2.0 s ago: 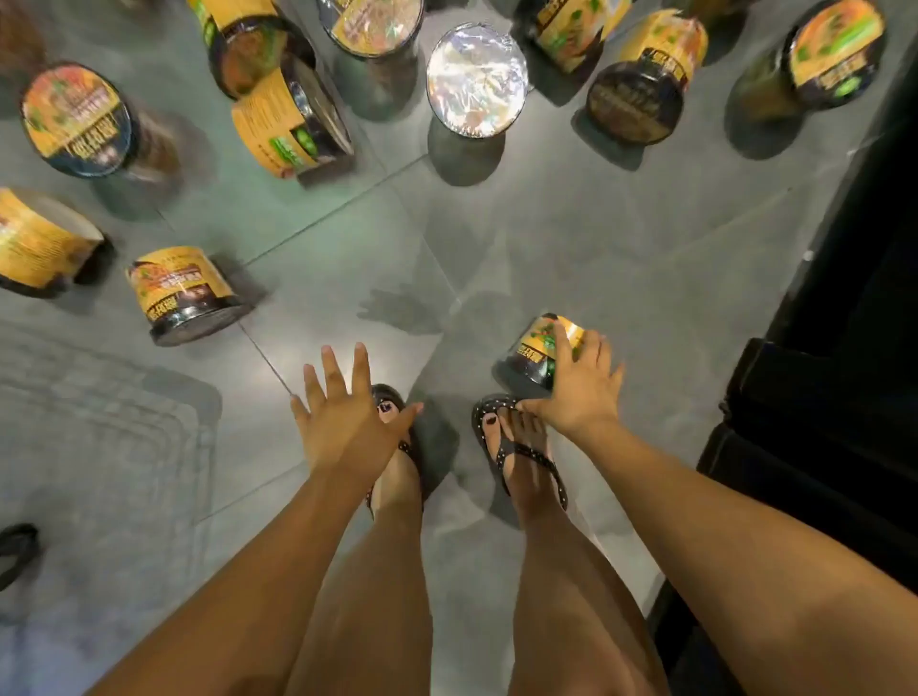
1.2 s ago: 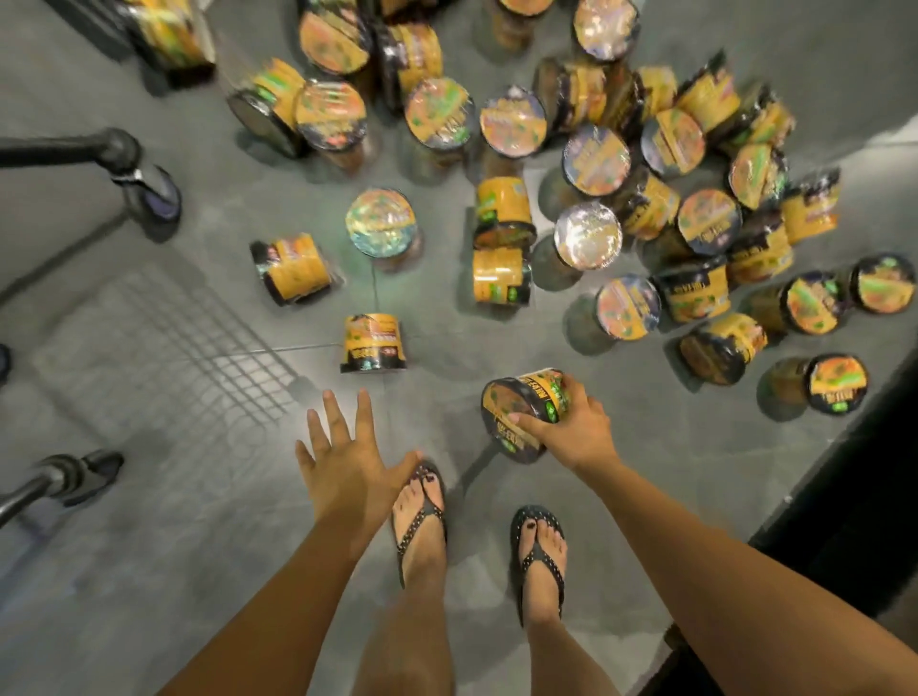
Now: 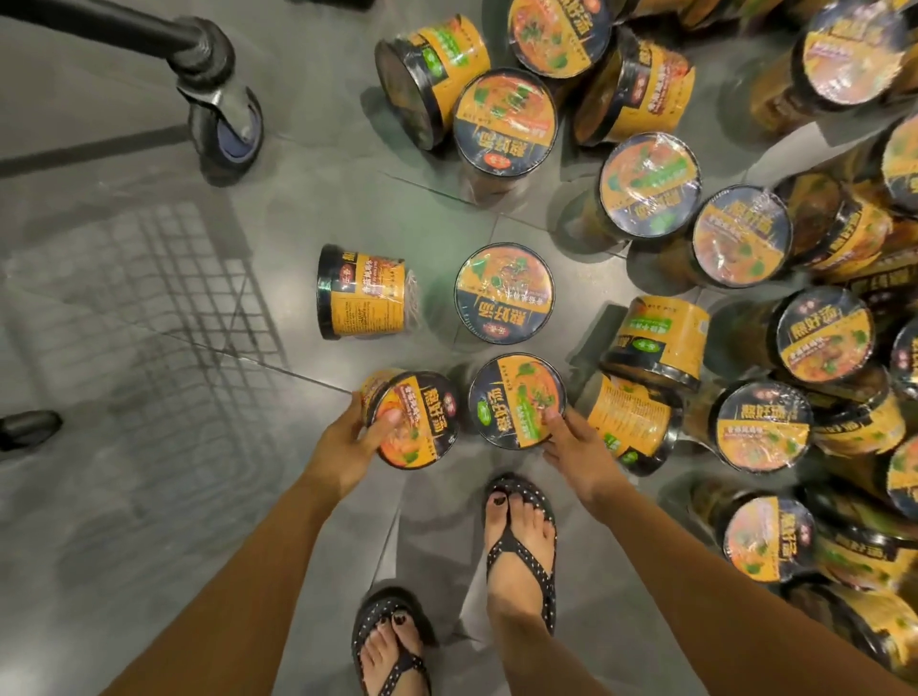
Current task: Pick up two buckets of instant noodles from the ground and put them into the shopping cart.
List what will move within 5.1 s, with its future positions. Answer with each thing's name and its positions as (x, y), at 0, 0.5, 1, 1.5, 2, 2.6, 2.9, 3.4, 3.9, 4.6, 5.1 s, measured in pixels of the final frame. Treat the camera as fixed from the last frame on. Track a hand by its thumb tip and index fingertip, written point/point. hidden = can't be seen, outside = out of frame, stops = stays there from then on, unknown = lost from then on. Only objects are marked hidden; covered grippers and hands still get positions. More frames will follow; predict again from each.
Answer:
yellow noodle cup with green label: (516, 400) (512, 389) (520, 390) (463, 498) hidden hidden hidden hidden hidden outside outside
yellow noodle cup with red label: (412, 418) (387, 413) (378, 422) (175, 598) hidden hidden hidden hidden hidden outside outside
left hand: (399, 410)/(389, 395) (417, 440)/(335, 369) (416, 465)/(338, 369) outside unknown
right hand: (545, 410)/(536, 401) (459, 431)/(549, 346) (472, 434)/(572, 354) outside/(510, 402) unknown

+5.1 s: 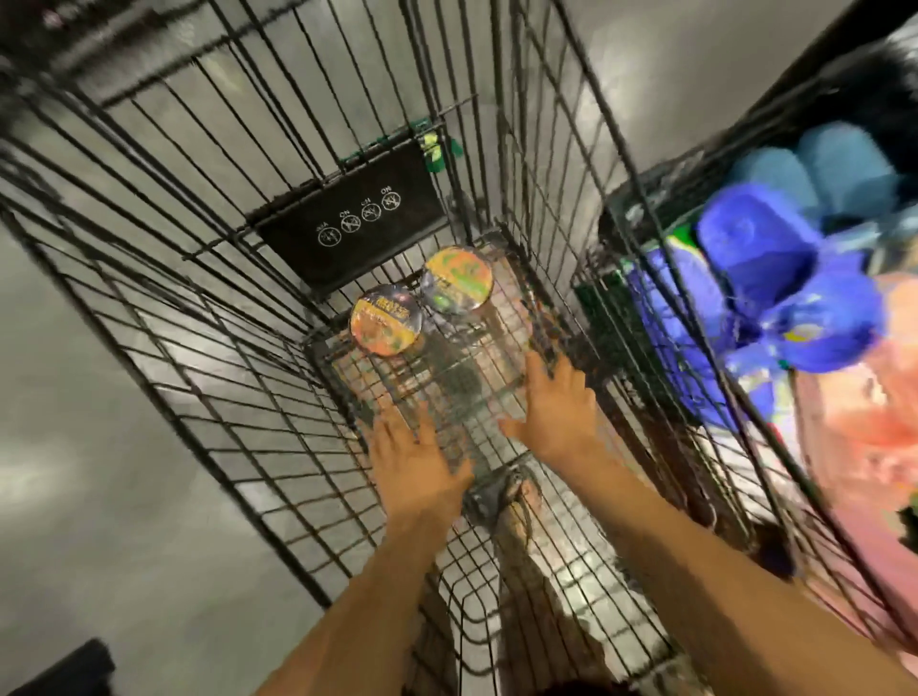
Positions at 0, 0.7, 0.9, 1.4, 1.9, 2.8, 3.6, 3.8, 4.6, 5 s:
left hand: (471, 445)/(417, 394) outside/(547, 585) outside outside outside outside outside outside outside outside
right hand: (497, 418)/(537, 348) outside/(696, 675) outside outside outside outside outside outside outside outside

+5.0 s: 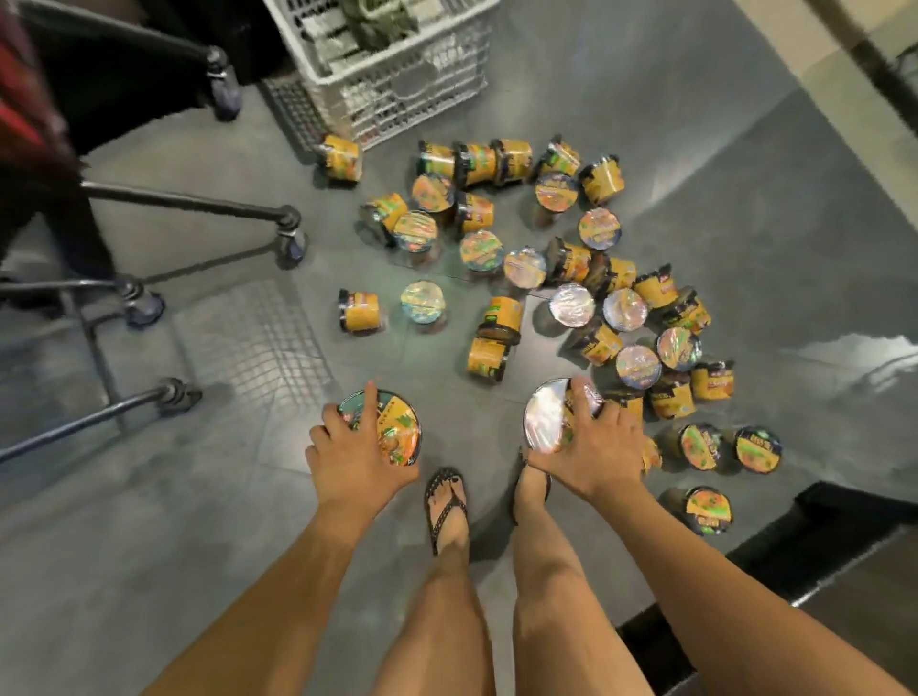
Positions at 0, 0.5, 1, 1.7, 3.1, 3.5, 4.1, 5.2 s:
yellow noodle cup with dark lid: (382, 428) (171, 554) outside outside outside outside outside hidden
yellow noodle cup with red label: (561, 416) (353, 409) outside outside outside outside outside hidden
left hand: (423, 466)/(366, 384) (261, 556)/(119, 510) outside outside outside outside outside (235, 357)/(211, 260)
right hand: (524, 447)/(581, 374) (352, 466)/(369, 327) (5, 354)/outside outside outside outside outside (360, 388)/(442, 366)

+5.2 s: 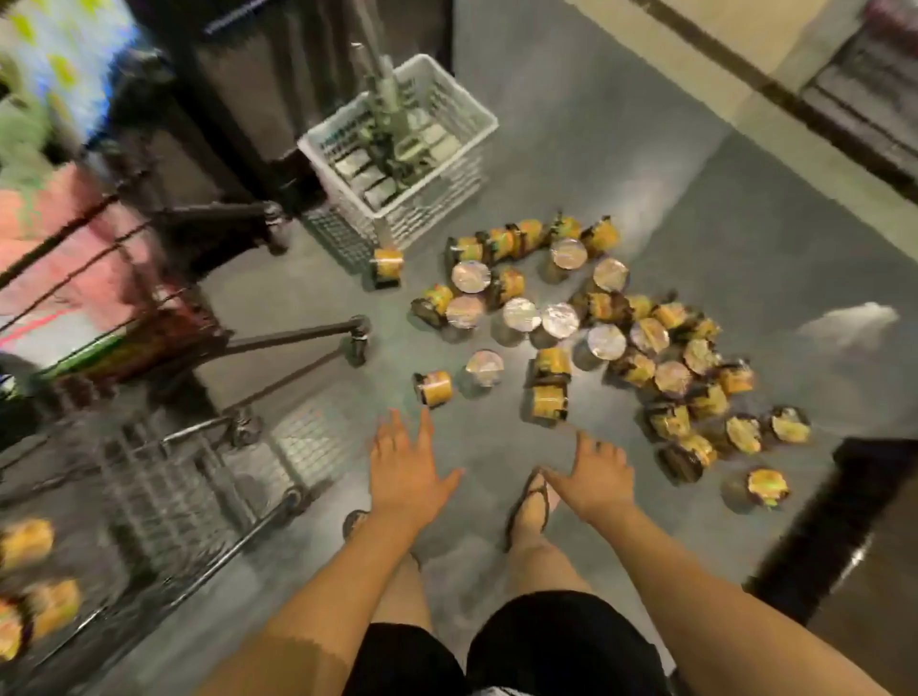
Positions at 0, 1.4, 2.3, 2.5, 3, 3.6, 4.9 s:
yellow noodle cup with dark lid: (607, 342) (607, 342) (607, 342) (607, 342) (608, 338) (679, 339) outside
yellow noodle cup with red label: (673, 379) (673, 379) (673, 379) (673, 379) (675, 366) (752, 336) (467, 613)
left hand: (465, 466)/(422, 403) (739, 358)/(714, 302) (618, 364)/(609, 322) (614, 361)/(612, 317) (616, 359)/(610, 315) (707, 360)/(668, 320) outside
right hand: (541, 463)/(583, 431) (806, 407)/(843, 406) (647, 384)/(681, 361) (641, 381)/(679, 360) (658, 372)/(685, 349) (736, 352)/(759, 309) outside/(429, 554)

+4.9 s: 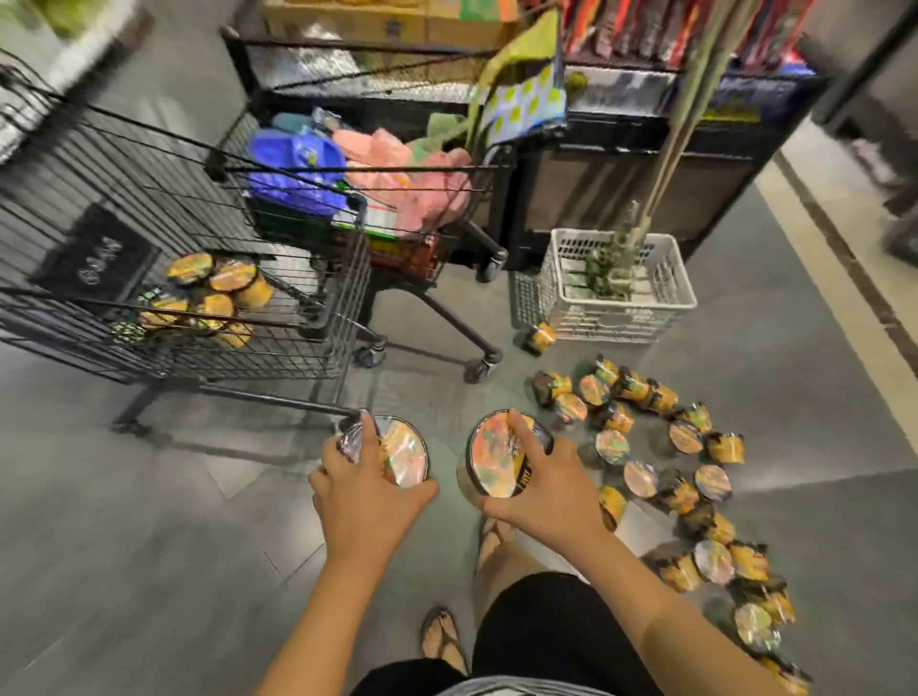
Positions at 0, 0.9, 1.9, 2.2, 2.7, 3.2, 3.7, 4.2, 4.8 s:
yellow noodle cup with dark lid: (387, 451) (210, 239) (263, 314) (262, 314) (255, 307) stops
yellow noodle cup with red label: (506, 452) (279, 198) (279, 281) (280, 278) (279, 291) stops
left hand: (436, 476)/(361, 409) (250, 231)/(176, 227) (289, 301)/(233, 315) (291, 296)/(235, 313) (289, 273)/(258, 273) (363, 230)/(357, 201) (485, 356)/(503, 325) (623, 472)/(637, 435) (652, 433)/(665, 398)
right hand: (477, 499)/(513, 407) (260, 222)/(276, 173) (282, 297)/(264, 265) (284, 297)/(266, 261) (309, 269)/(324, 245) (358, 250)/(394, 239) (524, 381)/(570, 399) (698, 554)/(752, 593) (720, 494)/(772, 527)

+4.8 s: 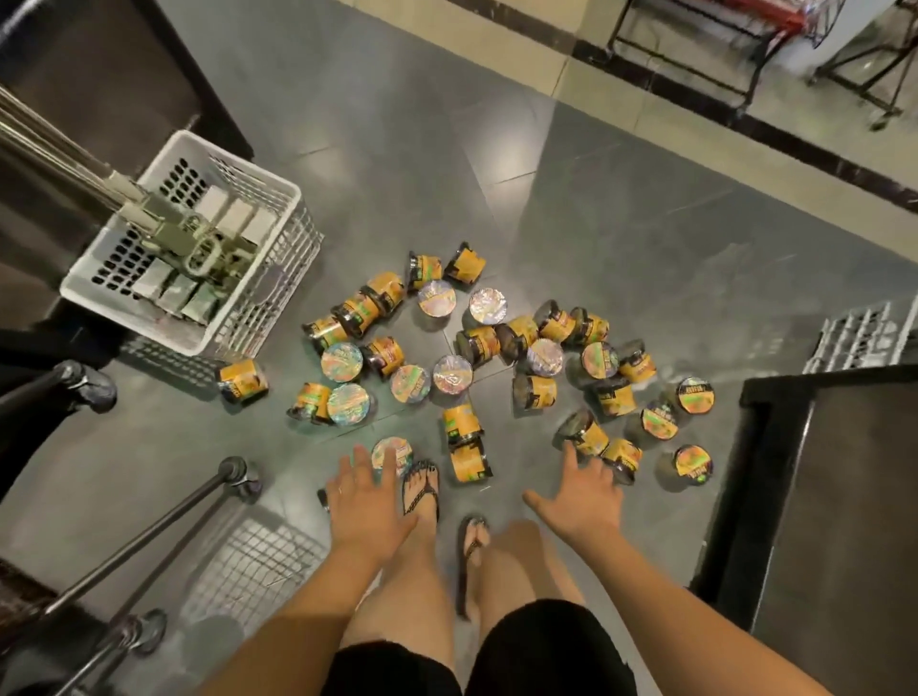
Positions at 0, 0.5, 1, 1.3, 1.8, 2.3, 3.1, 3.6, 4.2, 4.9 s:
yellow noodle cup with green label: (410, 383) (410, 383) (410, 383) (407, 377) (382, 385) (350, 448) outside outside outside outside
yellow noodle cup with red label: (452, 375) (452, 375) (452, 375) (450, 371) (498, 330) (444, 365) outside outside outside outside
left hand: (421, 504)/(387, 440) (424, 416)/(390, 384) (437, 389)/(404, 360) (428, 386)/(403, 355) (417, 395)/(373, 358) (395, 446)/(327, 416) outside outside outside outside
right hand: (523, 486)/(573, 438) (466, 397)/(492, 357) (436, 389)/(454, 345) (445, 390)/(448, 347) (479, 350)/(502, 302) (439, 401)/(431, 332) outside outside outside outside

